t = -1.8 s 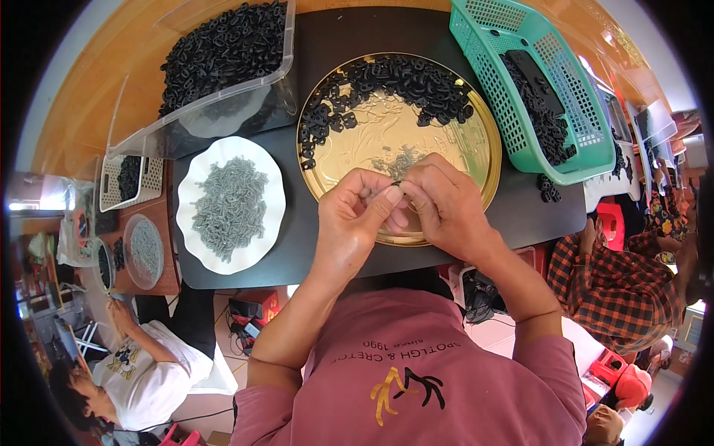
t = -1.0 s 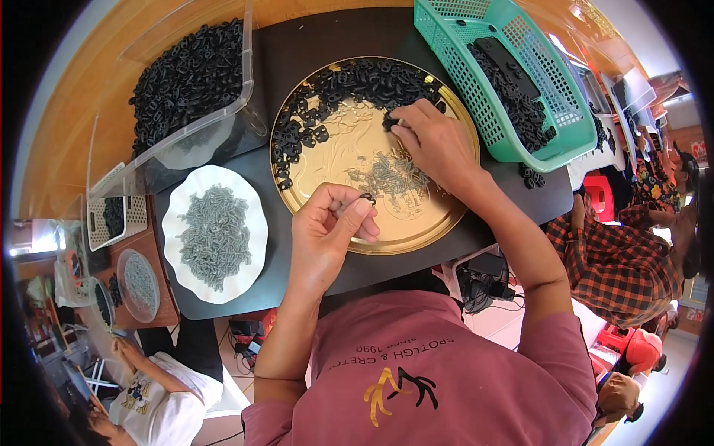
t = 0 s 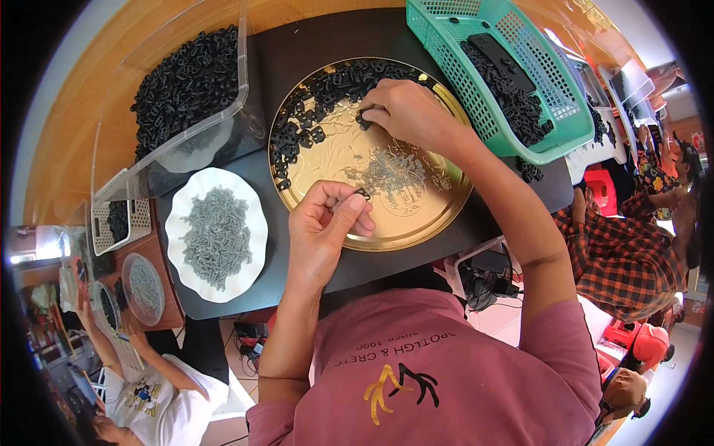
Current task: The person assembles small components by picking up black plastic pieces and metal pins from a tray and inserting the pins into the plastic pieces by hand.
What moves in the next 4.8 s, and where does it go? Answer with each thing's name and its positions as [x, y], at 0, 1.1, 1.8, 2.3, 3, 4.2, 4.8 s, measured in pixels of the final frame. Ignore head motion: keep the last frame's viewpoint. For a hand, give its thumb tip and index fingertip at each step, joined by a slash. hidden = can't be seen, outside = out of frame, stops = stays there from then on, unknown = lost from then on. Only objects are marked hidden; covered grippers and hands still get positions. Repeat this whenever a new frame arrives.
small black plastic plunger piece: [361, 194] [358, 198] [360, 196] [358, 194] [373, 205] [373, 195] [374, 197]
black oval plastic shell: [364, 118] [378, 164] [374, 178] [376, 178] [381, 185] [387, 186] [388, 185]
small metal spring pin: hidden [365, 192] [367, 190] [364, 187] [380, 198] hidden hidden
left hand: [358, 199]/[358, 198] [354, 203]/[354, 195] [355, 202]/[355, 192] [353, 201]/[355, 191] [371, 214]/[365, 203] [370, 202]/[369, 199] [369, 202]/[368, 197]
right hand: [370, 114]/[370, 109] [385, 179]/[377, 157] [381, 190]/[380, 170] [392, 184]/[386, 173] [390, 188]/[378, 174] [400, 194]/[393, 174] [401, 193]/[394, 176]

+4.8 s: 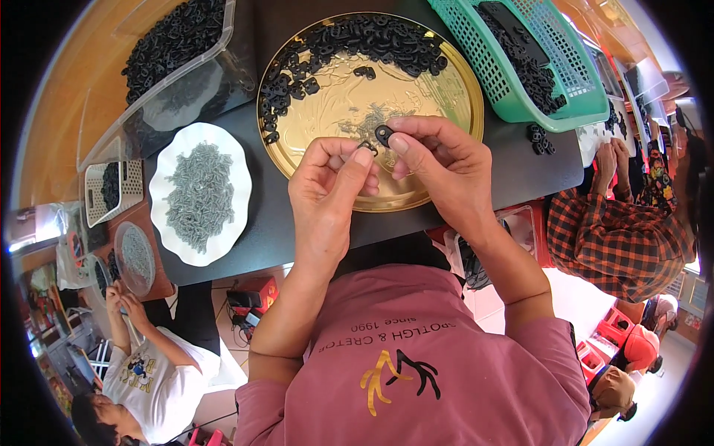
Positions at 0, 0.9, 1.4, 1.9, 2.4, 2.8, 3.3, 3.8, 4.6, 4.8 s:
small black plastic plunger piece: [368, 148] [371, 145] [371, 145] [380, 171] [376, 182] [374, 181] [370, 183] [379, 177] hidden hidden
black oval plastic shell: [385, 136] [379, 138] [376, 136] [377, 160] [374, 172] [371, 170] [370, 175] [376, 168] hidden hidden
left hand: [362, 153]/[362, 149] [367, 152]/[366, 148] [368, 151]/[371, 151] [384, 180]/[372, 146] [389, 191]/[374, 160] [387, 188]/[375, 160] [383, 189]/[372, 164] [399, 190]/[387, 146] [362, 173]/[362, 176] [361, 170]/[365, 175]
right hand: [399, 145]/[391, 126] [395, 147]/[387, 128] [392, 148]/[386, 130] [395, 158]/[385, 127] [392, 157]/[387, 176] [386, 167]/[381, 177] [385, 168]/[386, 183] [394, 157]/[395, 175] [406, 78]/[403, 70] [376, 77]/[379, 71]

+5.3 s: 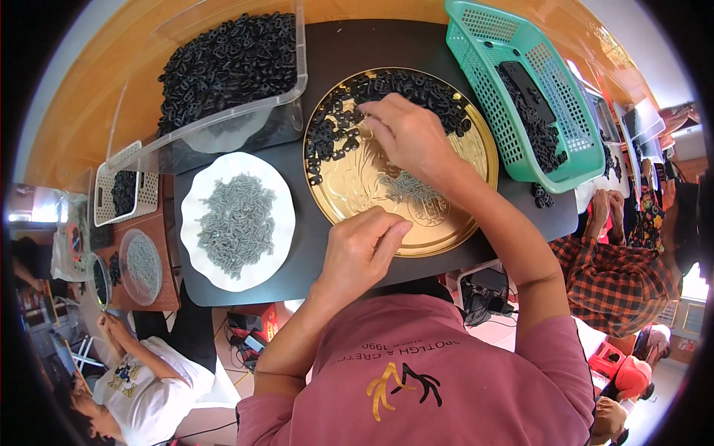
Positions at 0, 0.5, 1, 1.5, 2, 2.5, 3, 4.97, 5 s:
small black plastic plunger piece: hidden hidden hidden hidden hidden hidden [388, 228] [375, 222] [374, 223]
left hand: [404, 227]/[399, 230] [405, 225]/[398, 228] [403, 225]/[397, 228] [400, 224]/[396, 227] [401, 223]/[395, 224] [396, 220]/[393, 221] [384, 234]/[384, 216] [373, 229]/[368, 217] [373, 229]/[368, 217]
right hand: [370, 129]/[363, 115] [382, 112]/[375, 103] [378, 128]/[379, 118] [358, 140]/[362, 133] [357, 146]/[356, 137] [349, 154]/[354, 148] [393, 222]/[392, 225] [436, 215]/[437, 208] [437, 214]/[438, 208]

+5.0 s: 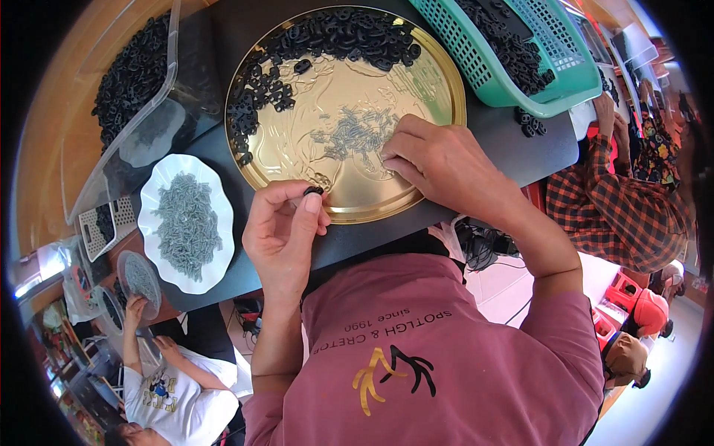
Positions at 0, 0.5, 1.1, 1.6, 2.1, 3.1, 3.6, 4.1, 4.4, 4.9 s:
small black plastic plunger piece: [314, 192] [318, 184] [352, 168] [353, 167] [356, 168] [356, 164] [355, 167] [345, 164] [346, 164] [324, 154]
left hand: [313, 200]/[305, 187] [314, 191]/[311, 180] [344, 174]/[346, 165] [348, 175]/[348, 166] [353, 175]/[350, 169] [352, 169]/[354, 163] [356, 174]/[353, 170] [338, 169]/[340, 160] [343, 169]/[345, 163] [324, 163]/[325, 157]
right hand: [396, 164]/[396, 156] [397, 154]/[400, 144] [374, 151]/[362, 147] [369, 156]/[361, 157] [366, 162]/[370, 158] [375, 162]/[375, 154] [369, 167]/[373, 167] [370, 146]/[368, 144] [363, 164]/[366, 157] [345, 133]/[347, 134]

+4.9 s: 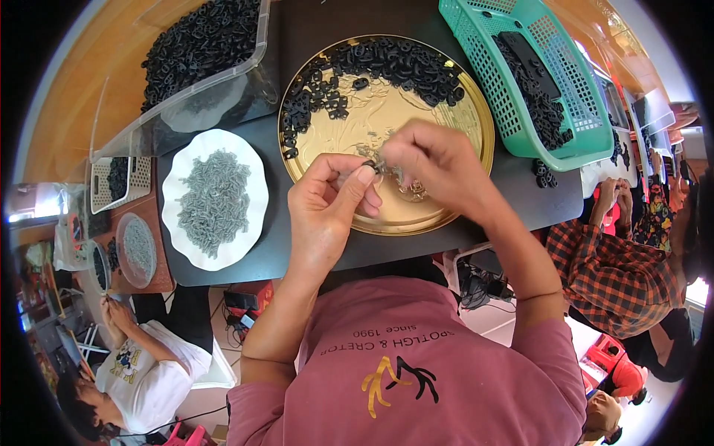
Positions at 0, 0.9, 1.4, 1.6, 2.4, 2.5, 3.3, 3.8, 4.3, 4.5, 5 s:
small black plastic plunger piece: [370, 166] [353, 164] [371, 173] [372, 171] [367, 155] [360, 152] [345, 141] [337, 137] [372, 187] [386, 193] [373, 175]
black oval plastic shell: [360, 84] [366, 118] [389, 135] [392, 138] [385, 156] [376, 158] [371, 191] [370, 191] [398, 152] [399, 148] [406, 149]
small metal spring pin: hidden [359, 157] [379, 167] [381, 166] hidden hidden hidden hidden hidden [396, 189] [379, 167]
left hand: [369, 174]/[370, 169] [350, 169]/[351, 158] [368, 179]/[367, 165] [369, 177]/[368, 162] [355, 162]/[363, 155] [351, 162]/[360, 154] [333, 145]/[349, 141] [328, 142]/[337, 130] [372, 195]/[366, 181] [386, 201]/[381, 190] [367, 180]/[367, 171]
right hand: [391, 152]/[391, 154] [377, 121]/[364, 113] [396, 153]/[389, 127] [399, 154]/[394, 129] [393, 144]/[385, 127] [395, 145]/[390, 127] [374, 181]/[375, 169] [378, 204]/[374, 182] [412, 157]/[403, 144] [414, 153]/[406, 145] [419, 158]/[413, 144]

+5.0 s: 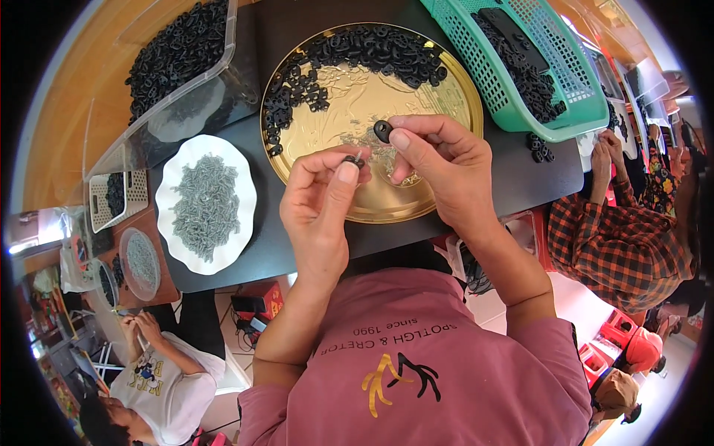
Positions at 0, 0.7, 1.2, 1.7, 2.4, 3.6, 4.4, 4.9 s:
small black plastic plunger piece: [354, 162] [363, 160] [366, 173] [369, 171] [370, 167] [373, 197] [370, 200] hidden
black oval plastic shell: [384, 132] [391, 142] [384, 147] [385, 156] [375, 157] [372, 187] [369, 195] hidden
small metal spring pin: [359, 154] [369, 151] [373, 165] hidden hidden hidden hidden hidden
left hand: [348, 168]/[348, 159] [357, 164]/[357, 150] [363, 181]/[358, 166] [365, 178]/[363, 167] [363, 173]/[363, 168] [388, 205]/[375, 176] [387, 204]/[369, 189] [384, 204]/[383, 185]
right hand: [399, 140]/[392, 127] [398, 158]/[396, 132] [392, 158]/[383, 134] [399, 162]/[388, 146] [392, 164]/[383, 147] [390, 174]/[390, 178] [386, 187]/[384, 204] [548, 74]/[542, 62]

